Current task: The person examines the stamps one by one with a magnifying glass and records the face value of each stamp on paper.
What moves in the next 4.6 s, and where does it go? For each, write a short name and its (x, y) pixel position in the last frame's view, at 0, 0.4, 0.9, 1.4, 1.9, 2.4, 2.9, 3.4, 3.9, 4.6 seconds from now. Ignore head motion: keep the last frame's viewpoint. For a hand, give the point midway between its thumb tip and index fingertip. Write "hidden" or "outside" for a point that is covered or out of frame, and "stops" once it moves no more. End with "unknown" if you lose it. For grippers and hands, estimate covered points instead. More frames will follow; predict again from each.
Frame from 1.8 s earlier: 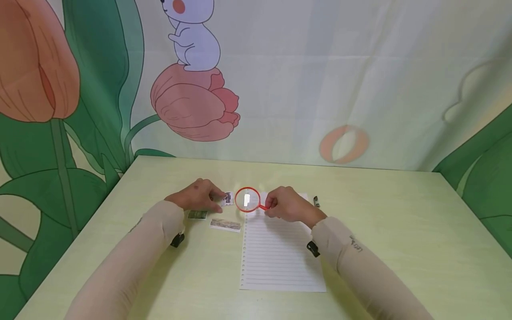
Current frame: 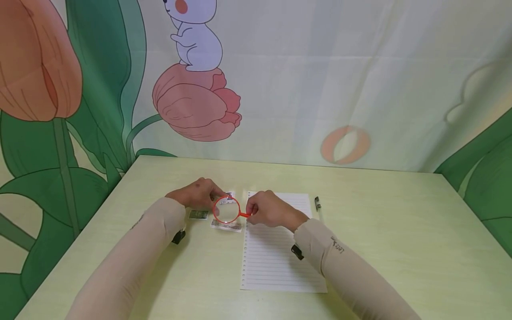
red magnifying glass: (231, 212) (232, 211) (244, 209) (266, 206) (280, 206) (292, 205) (307, 206) (320, 206) (334, 207) (349, 215)
right hand: (251, 215) (251, 215) (262, 215) (281, 214) (293, 214) (304, 214) (318, 216) (328, 218) (337, 222) (349, 229)

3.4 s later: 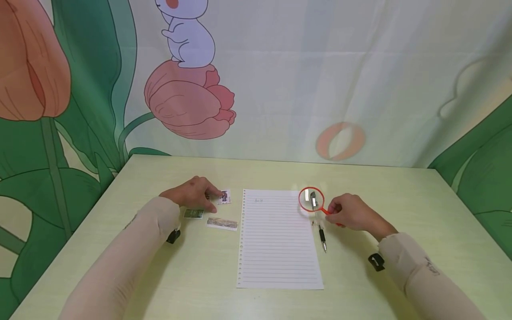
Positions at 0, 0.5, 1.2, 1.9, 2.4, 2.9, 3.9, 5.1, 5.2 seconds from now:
red magnifying glass: (315, 203) (329, 204) (344, 211) (347, 214) (347, 209) stops
black and clear pen: (319, 224) (319, 224) (319, 224) (319, 224) (319, 224) (319, 224) (316, 223) (308, 183) (305, 182)
left hand: (224, 200) (224, 199) (224, 199) (224, 198) (225, 194) (233, 192) (248, 194) (250, 199) (249, 199)
right hand: (324, 214) (333, 218) (345, 225) (346, 229) (341, 222) (331, 221) (315, 230) (295, 197) (291, 196)

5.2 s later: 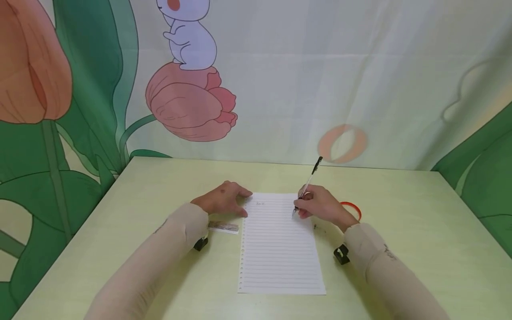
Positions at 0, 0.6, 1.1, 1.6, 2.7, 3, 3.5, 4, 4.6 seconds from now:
black and clear pen: (307, 185) (297, 181) (295, 180) (302, 181) (305, 181) (306, 181) (305, 182) (303, 182) (307, 182)
right hand: (293, 199) (281, 195) (278, 194) (285, 193) stops

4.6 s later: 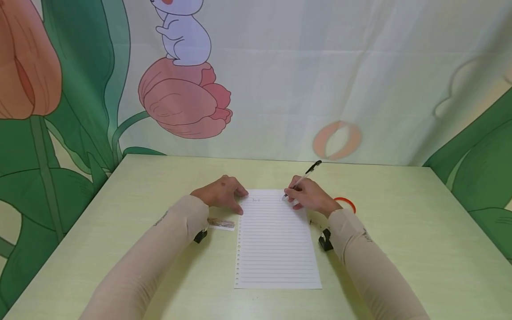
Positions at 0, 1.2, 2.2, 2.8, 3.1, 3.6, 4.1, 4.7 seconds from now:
black and clear pen: (302, 179) (305, 179) (309, 179) (309, 179) (307, 180) (307, 180) (310, 176) (315, 178)
right hand: (284, 191) (287, 192) (289, 191) (290, 192) (289, 193) (290, 193) (292, 190) (301, 196)

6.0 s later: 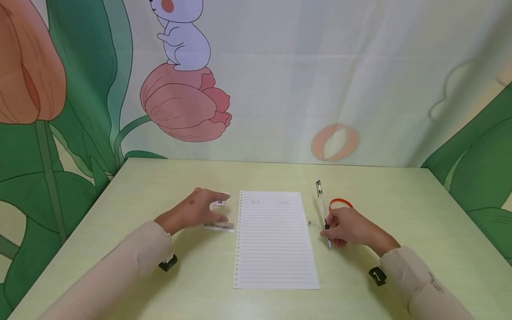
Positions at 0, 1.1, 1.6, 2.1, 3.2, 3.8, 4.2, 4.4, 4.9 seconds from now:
red magnifying glass: (342, 207) (342, 207) (342, 207) (342, 207) (331, 205) (297, 199) (275, 200) (267, 199) (248, 200)
black and clear pen: (324, 214) (326, 230) stops
left hand: (231, 205) (219, 216) (210, 215) (202, 214) (190, 212) stops
right hand: (320, 228) (324, 240) (337, 228) (346, 228) (336, 224) (309, 216) (291, 213) (285, 212) (269, 210)

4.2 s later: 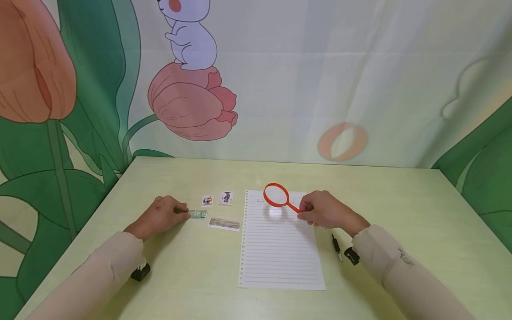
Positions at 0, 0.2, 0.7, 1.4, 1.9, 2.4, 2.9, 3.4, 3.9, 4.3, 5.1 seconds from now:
red magnifying glass: (281, 199) (273, 199) (254, 199) (234, 204) (228, 206) (217, 210) (208, 214) (203, 215) stops
right hand: (297, 214) (291, 212) (275, 210) (257, 211) (251, 212) (242, 213) (234, 215) (229, 216) (228, 216) (229, 216) (232, 216)

